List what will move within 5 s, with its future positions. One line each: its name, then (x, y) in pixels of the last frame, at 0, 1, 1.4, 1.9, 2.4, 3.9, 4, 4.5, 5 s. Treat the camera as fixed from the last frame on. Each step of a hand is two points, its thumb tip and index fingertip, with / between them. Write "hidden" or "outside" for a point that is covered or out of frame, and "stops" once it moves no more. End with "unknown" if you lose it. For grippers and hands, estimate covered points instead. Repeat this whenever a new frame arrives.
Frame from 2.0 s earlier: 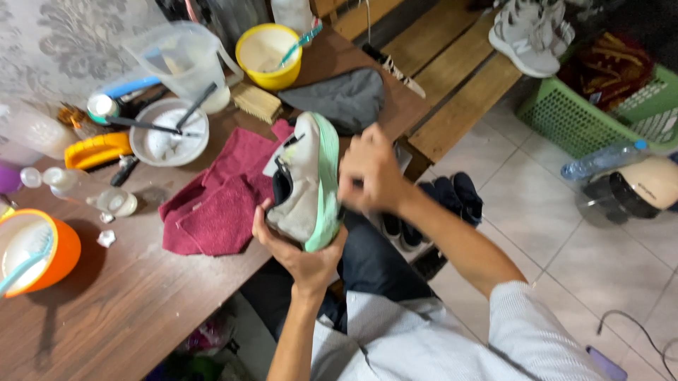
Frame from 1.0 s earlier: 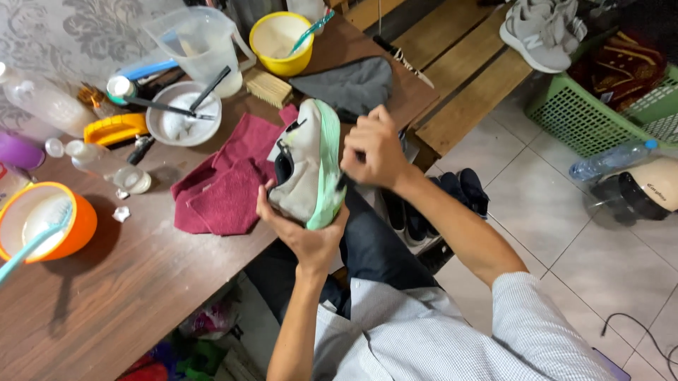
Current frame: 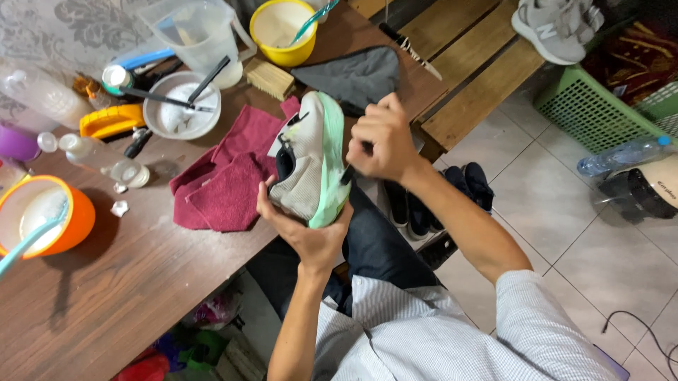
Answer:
gray sneaker with mint green sole: (315, 160) (289, 167) (243, 186) (211, 190) (220, 183) (225, 174) (222, 180) (219, 189) (219, 194)
black toothbrush: (366, 148) (352, 154) (308, 167) (266, 171) (268, 171) (294, 164) (287, 190) (278, 203) (274, 194)
left hand: (341, 191)/(255, 183) (327, 204)/(229, 211) (290, 218)/(193, 248) (263, 224)/(171, 253) (268, 214)/(179, 244) (275, 199)/(193, 228) (274, 202)/(192, 233) (272, 215)/(192, 251) (269, 223)/(192, 255)
right hand: (352, 140)/(371, 151) (335, 146)/(356, 154) (289, 159)/(312, 167) (248, 164)/(273, 169) (248, 167)/(272, 170) (280, 152)/(298, 167) (269, 182)/(290, 188) (259, 201)/(279, 206) (257, 189)/(271, 197)

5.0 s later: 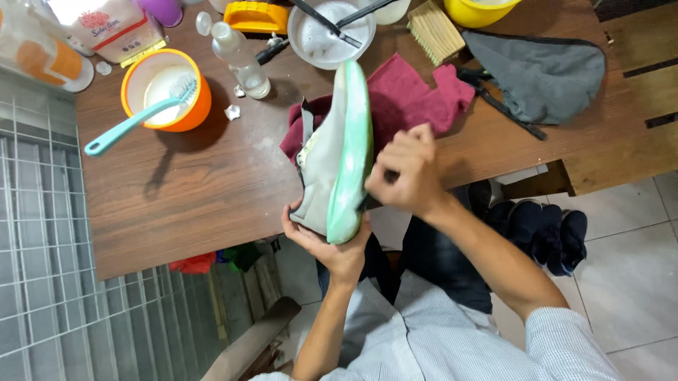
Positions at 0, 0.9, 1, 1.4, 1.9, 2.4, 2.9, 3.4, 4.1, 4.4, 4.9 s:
gray sneaker with mint green sole: (339, 153) (327, 159) (326, 159) (328, 161) (326, 160) (326, 162) (323, 162) (320, 162) (337, 163) (343, 165) (359, 172)
black toothbrush: (391, 177) (390, 139) (370, 173) (395, 143) (389, 152) (386, 151) (386, 116) (377, 149) (409, 142) (418, 133) (431, 115)
left hand: (374, 206)/(289, 202) (351, 210)/(287, 201) (349, 210)/(286, 203) (355, 212)/(290, 205) (357, 211)/(287, 204) (352, 219)/(279, 207) (343, 218)/(274, 197) (346, 215)/(269, 201) (370, 218)/(282, 200) (378, 223)/(288, 200) (378, 240)/(304, 212)
right hand: (376, 163)/(387, 178) (383, 129)/(388, 144) (357, 161)/(366, 177) (388, 134)/(391, 149) (382, 142)/(384, 161) (376, 135)/(383, 153) (375, 98)/(382, 117) (362, 139)/(370, 156) (398, 127)/(402, 147) (408, 118)/(415, 134) (422, 97)/(428, 115)

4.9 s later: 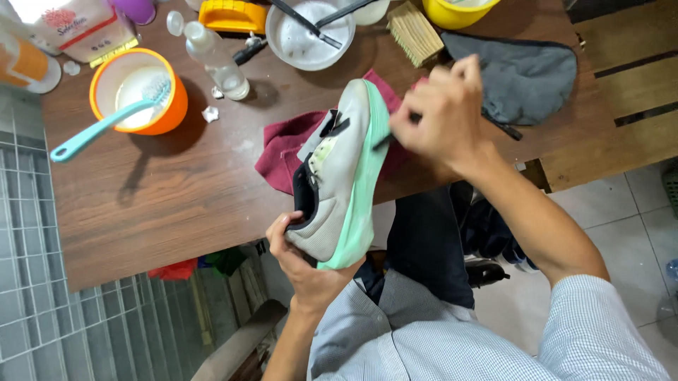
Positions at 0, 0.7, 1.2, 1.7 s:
gray sneaker with mint green sole: (343, 176) (351, 173) (351, 174) (341, 200)
black toothbrush: (414, 119) (407, 151) (409, 199) (417, 218)
left hand: (363, 244)/(287, 218) (377, 230)/(294, 213) (383, 222)/(294, 204) (381, 254)/(269, 228)
right hand: (405, 101)/(412, 118) (397, 139)/(407, 153) (390, 180)/(406, 196) (389, 198)/(413, 220)

